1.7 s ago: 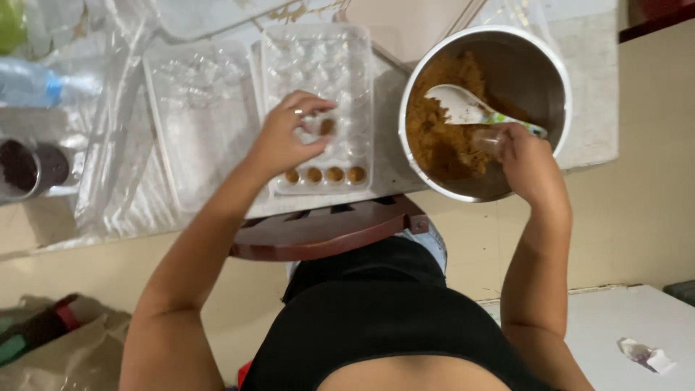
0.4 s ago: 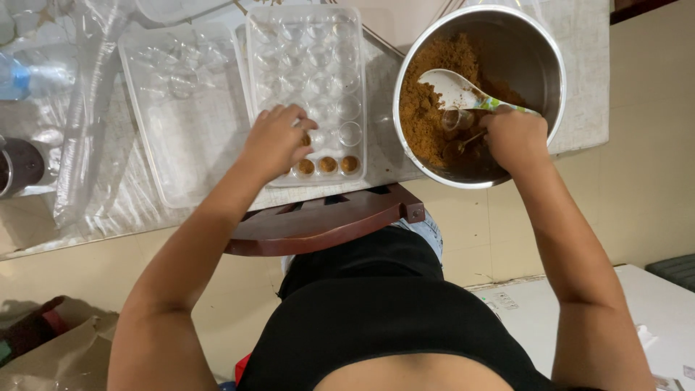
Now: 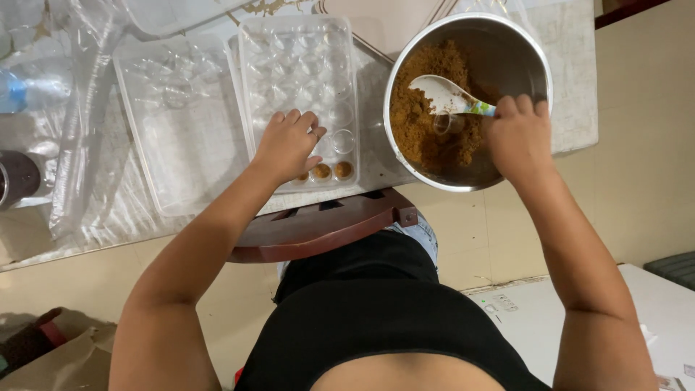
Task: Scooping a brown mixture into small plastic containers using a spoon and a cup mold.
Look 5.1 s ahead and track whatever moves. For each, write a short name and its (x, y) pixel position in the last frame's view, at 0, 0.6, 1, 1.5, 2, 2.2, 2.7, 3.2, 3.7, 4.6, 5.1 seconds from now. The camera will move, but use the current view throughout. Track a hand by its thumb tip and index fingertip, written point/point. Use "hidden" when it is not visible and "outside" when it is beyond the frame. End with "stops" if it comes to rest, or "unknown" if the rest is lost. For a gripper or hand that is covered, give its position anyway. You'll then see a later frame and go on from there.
small metal spoon: (454, 142) (442, 139) (433, 137) (471, 130) (497, 138) hidden hidden hidden hidden hidden (461, 137)
clear cup mold: (446, 124) (446, 124) (446, 124) (446, 124) (446, 124) (446, 124) (473, 109) (475, 135) (458, 129) (465, 128) (443, 135)
small clear plastic cup: (324, 140) (325, 138) (327, 136) (432, 138) (413, 128) (388, 120) (414, 118) (436, 142) (438, 132) (332, 133) (323, 147)
left hand: (315, 161)/(320, 134) (316, 161)/(320, 134) (341, 151)/(346, 120) (445, 165)/(455, 72) (419, 152)/(425, 92) (388, 141)/(389, 81) (413, 141)/(410, 70) (432, 173)/(458, 90) (447, 151)/(463, 87) (332, 148)/(344, 120) (309, 158)/(331, 146)
right hand: (495, 132)/(495, 130) (458, 130)/(464, 130) (455, 140)/(464, 138) (497, 140)/(505, 136) (514, 133)/(524, 136) (474, 119)/(479, 100) (476, 125)/(474, 117) (481, 150)/(474, 143) (454, 152)/(449, 143) (478, 139)/(490, 125) (464, 157)/(479, 145)

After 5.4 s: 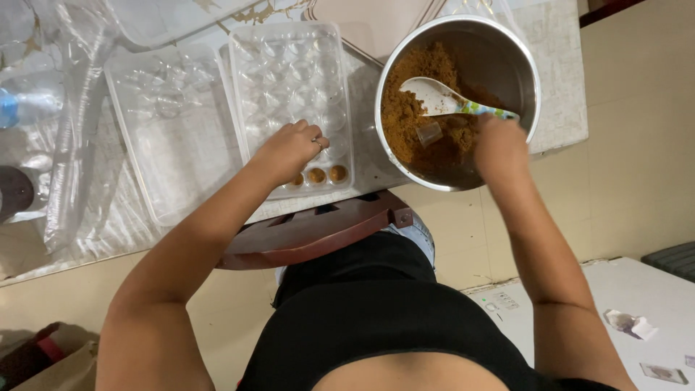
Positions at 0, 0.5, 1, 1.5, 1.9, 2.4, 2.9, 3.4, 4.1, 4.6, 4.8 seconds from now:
small metal spoon: (454, 135) (461, 133) (469, 131) (459, 134) (452, 139) (452, 151) (462, 143) (459, 122) stops
small clear plastic cup: (337, 146) hidden hidden hidden hidden hidden hidden (433, 126) (422, 108) stops
left hand: (299, 155)/(323, 146) (315, 158)/(331, 145) (328, 149)/(337, 138) (330, 158)/(342, 132) (333, 161)/(336, 136) (324, 147)/(341, 136) (345, 156)/(340, 123) (438, 145)/(438, 107) (426, 114)/(434, 98) (418, 118)/(424, 84) (420, 124)/(428, 88)
right hand: (488, 130)/(485, 125) (472, 125)/(476, 130) (484, 136)/(486, 132) (481, 141)/(480, 133) (479, 145)/(473, 141) (479, 154)/(471, 153) (492, 150)/(482, 146) (489, 142)/(484, 126) (418, 144)/(433, 122) (426, 150)/(423, 133) (449, 133)/(449, 108)

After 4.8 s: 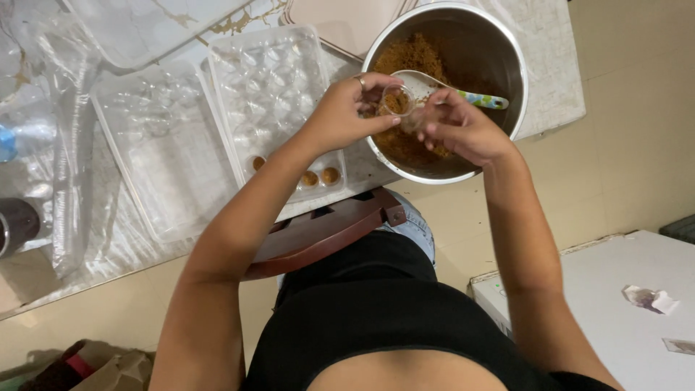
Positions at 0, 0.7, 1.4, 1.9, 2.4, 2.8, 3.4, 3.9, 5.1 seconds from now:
small metal spoon: (436, 114) (436, 114) (436, 114) (436, 114) (436, 114) (436, 114) hidden hidden (445, 126)
clear cup mold: (416, 121) (429, 113) (421, 129) (422, 133) (407, 151) (385, 146) (400, 123) stops
small clear plastic cup: (396, 102) (404, 120) (402, 136) (402, 136) (383, 150) (334, 147) (314, 153) (319, 154) (322, 153)
left hand: (397, 122)/(401, 85) (405, 141)/(410, 103) (418, 157)/(419, 116) (421, 155)/(424, 96) (401, 169)/(402, 111) (352, 173)/(367, 119) (305, 172)/(322, 146) (313, 170)/(328, 149) (295, 138)/(298, 119)
right hand: (431, 128)/(429, 103) (443, 102)/(434, 97) (419, 135)/(425, 112) (428, 122)/(429, 108) (418, 140)/(434, 143) (397, 135)/(406, 136) (445, 134)/(457, 115) (451, 141)/(459, 115) (468, 123)/(468, 122)

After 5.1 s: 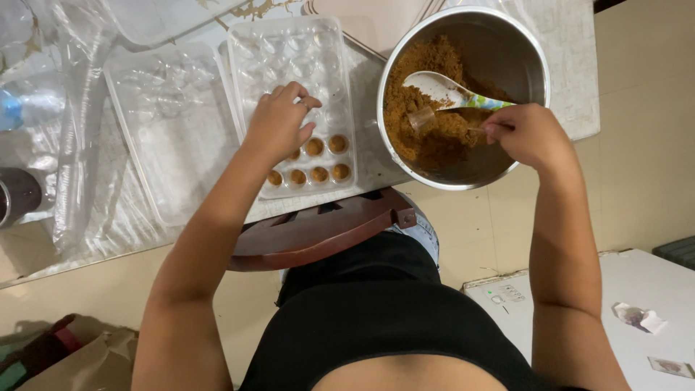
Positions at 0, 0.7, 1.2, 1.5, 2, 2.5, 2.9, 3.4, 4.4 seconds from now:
small metal spoon: (465, 128) (462, 128) (461, 130) (476, 123) (463, 123) (469, 121) (450, 127) (471, 129) (462, 123)
small clear plastic cup: (336, 117) (351, 118) (365, 119) (375, 120) (428, 127) (423, 94) (381, 103) (399, 109) (419, 125)
left hand: (311, 127)/(316, 108) (313, 124)/(336, 109) (316, 132)/(328, 100) (376, 136)/(375, 104) (431, 148)/(431, 110) (423, 116)/(426, 82) (381, 124)/(384, 88) (396, 128)/(402, 89) (430, 145)/(431, 113)
right hand: (488, 127)/(487, 126) (487, 130)/(482, 130) (486, 130)/(482, 134) (505, 125)/(499, 126) (490, 136)/(484, 128) (486, 129)/(483, 128) (462, 128)/(460, 128) (497, 133)/(493, 129) (496, 133)/(494, 125)

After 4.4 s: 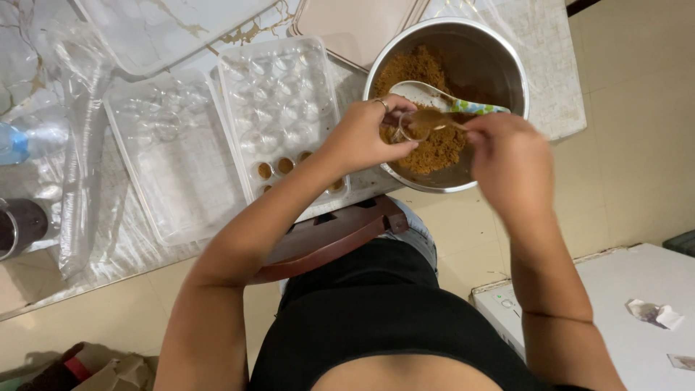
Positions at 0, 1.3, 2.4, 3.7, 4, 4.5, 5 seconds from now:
clear cup mold: hidden (428, 122) (430, 115) (427, 138) (426, 144) stops
small clear plastic cup: (400, 128) (397, 123) (408, 117) (326, 123) (321, 127) (320, 132) (320, 132)
left hand: (412, 146)/(412, 115) (408, 146)/(418, 107) (425, 138)/(426, 99) (301, 146)/(329, 119) (300, 152)/(325, 120) (284, 148)/(295, 130) (285, 151)/(295, 120)
right hand: (473, 131)/(471, 123) (450, 107)/(449, 104) (447, 109)/(456, 108) (465, 133)/(463, 122) (478, 125)/(475, 117) (444, 129)/(438, 125) (453, 129)/(449, 122)

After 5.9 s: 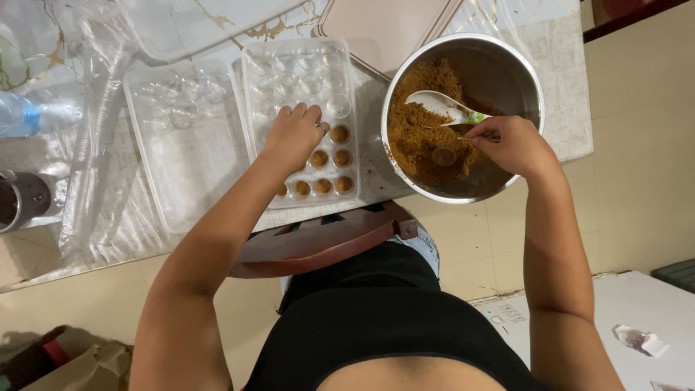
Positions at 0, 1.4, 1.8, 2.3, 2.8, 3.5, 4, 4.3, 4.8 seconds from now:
small metal spoon: (456, 137) hidden (501, 142) stops
clear cup mold: (444, 156) (444, 156) (446, 154) (449, 151) (443, 151) (484, 173) (472, 146) (486, 120) (443, 138)
small clear plastic cup: hidden (435, 131) (438, 143) (433, 151) (427, 150) (457, 167) (447, 149) (366, 114) (313, 137)
left hand: (308, 137)/(320, 129) (432, 150)/(433, 85) (428, 162)/(444, 109) (441, 174)/(450, 112) (439, 170)/(437, 119) (454, 187)/(458, 128) (466, 170)/(456, 129) (379, 133)/(376, 98) (300, 148)/(323, 132)
right hand: (476, 142)/(472, 135) (515, 144)/(510, 133) (455, 145)/(452, 139) (467, 140)/(474, 138) (453, 149)/(465, 139) (503, 164)/(520, 171) (477, 132)/(484, 145) (503, 111)/(503, 142) (480, 138)/(499, 132)

